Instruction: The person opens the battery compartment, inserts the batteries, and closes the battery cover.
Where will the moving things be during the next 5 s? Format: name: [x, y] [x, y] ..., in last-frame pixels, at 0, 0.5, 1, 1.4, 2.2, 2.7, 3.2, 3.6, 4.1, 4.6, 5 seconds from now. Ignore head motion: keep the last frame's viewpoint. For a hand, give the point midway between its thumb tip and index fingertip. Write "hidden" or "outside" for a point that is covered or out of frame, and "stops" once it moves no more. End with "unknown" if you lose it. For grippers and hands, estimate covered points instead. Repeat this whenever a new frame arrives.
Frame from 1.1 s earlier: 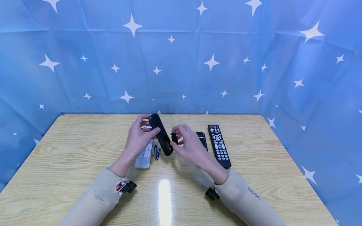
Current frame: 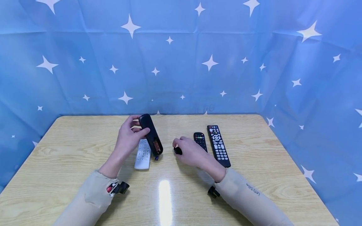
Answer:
rounded black remote control: [151, 134] [149, 135] [146, 134] [143, 134] [141, 135] [141, 136] [142, 136] [143, 136] stops
blue battery: [157, 158] [157, 158] [157, 158] [157, 158] [158, 153] [159, 153] [157, 149] [154, 148] stops
left hand: [150, 123] [148, 124] [144, 123] stops
right hand: [179, 150] [181, 155] [171, 154] [163, 155] [162, 157] [163, 156] [162, 150] [158, 148] [156, 150] [158, 152] [158, 152]

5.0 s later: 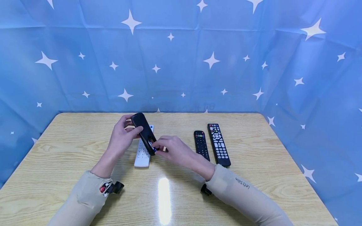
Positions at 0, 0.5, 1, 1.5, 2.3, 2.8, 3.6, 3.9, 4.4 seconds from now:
blue battery: [153, 147] [152, 147] [152, 146] [153, 146] [152, 146] [148, 146] [143, 147] stops
right hand: [158, 151] [157, 146] [158, 140] [158, 140] [159, 140] [161, 145] [158, 148] stops

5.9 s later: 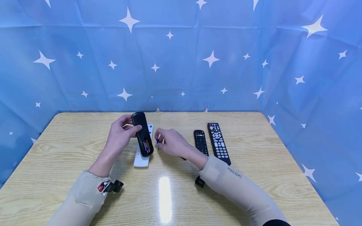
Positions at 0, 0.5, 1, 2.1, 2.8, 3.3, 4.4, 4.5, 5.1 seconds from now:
rounded black remote control: [143, 134] [144, 134] [145, 134] [147, 134] [148, 134] [149, 134] [152, 135] stops
blue battery: [146, 147] [147, 147] [147, 148] [150, 147] [152, 147] [152, 147] [155, 148] stops

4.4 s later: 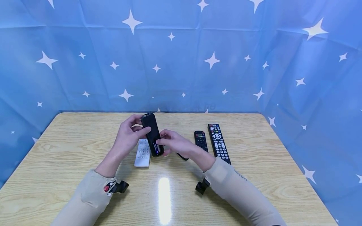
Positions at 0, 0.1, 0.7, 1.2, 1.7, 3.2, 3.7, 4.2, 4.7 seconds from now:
right hand: [161, 141] [161, 141] [162, 141] [161, 141] [161, 140] [180, 150] stops

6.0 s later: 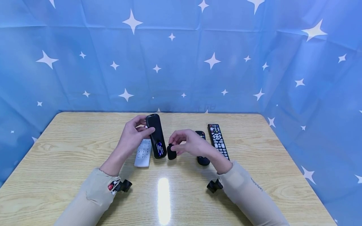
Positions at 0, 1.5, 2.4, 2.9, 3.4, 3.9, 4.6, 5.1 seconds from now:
rounded black remote control: [157, 136] [162, 138] [163, 138] [164, 138] [165, 139] [165, 139] [164, 135] [165, 135]
black battery cover: [171, 152] [164, 150] [165, 150] [167, 150] [168, 151] [167, 151] [169, 146] [169, 146]
left hand: [157, 124] [162, 125] [163, 125] stops
right hand: [174, 147] [170, 148] [171, 139] [171, 144] stops

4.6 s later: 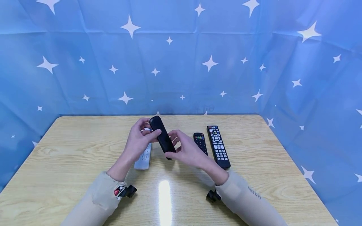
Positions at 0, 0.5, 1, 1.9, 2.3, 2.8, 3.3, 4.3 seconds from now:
rounded black remote control: [163, 137] [164, 137] [163, 137] [153, 138] [140, 139] [130, 143] [127, 147] [127, 150]
left hand: [162, 126] [164, 126] [164, 126] [156, 123] [145, 123] [136, 128] [134, 133] [137, 139]
right hand: [171, 144] [171, 144] [170, 144] [171, 146] [182, 143] [192, 140] [195, 141] [195, 146]

